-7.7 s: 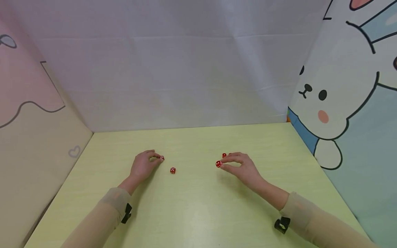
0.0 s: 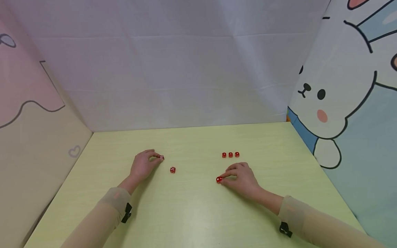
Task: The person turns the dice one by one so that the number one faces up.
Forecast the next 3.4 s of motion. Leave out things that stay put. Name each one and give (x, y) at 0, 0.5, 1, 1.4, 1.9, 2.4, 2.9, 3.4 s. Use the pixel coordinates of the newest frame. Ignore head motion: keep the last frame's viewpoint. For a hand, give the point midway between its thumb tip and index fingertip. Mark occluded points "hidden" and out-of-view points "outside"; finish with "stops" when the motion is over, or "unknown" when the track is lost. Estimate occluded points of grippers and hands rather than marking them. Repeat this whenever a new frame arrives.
red die: (220, 180) (221, 179) (220, 180) (220, 180) (220, 180) (221, 178) (227, 173) (241, 166)
right hand: (220, 181) (222, 182) (222, 180) (221, 180) (220, 182) (221, 179) (227, 174) (242, 168)

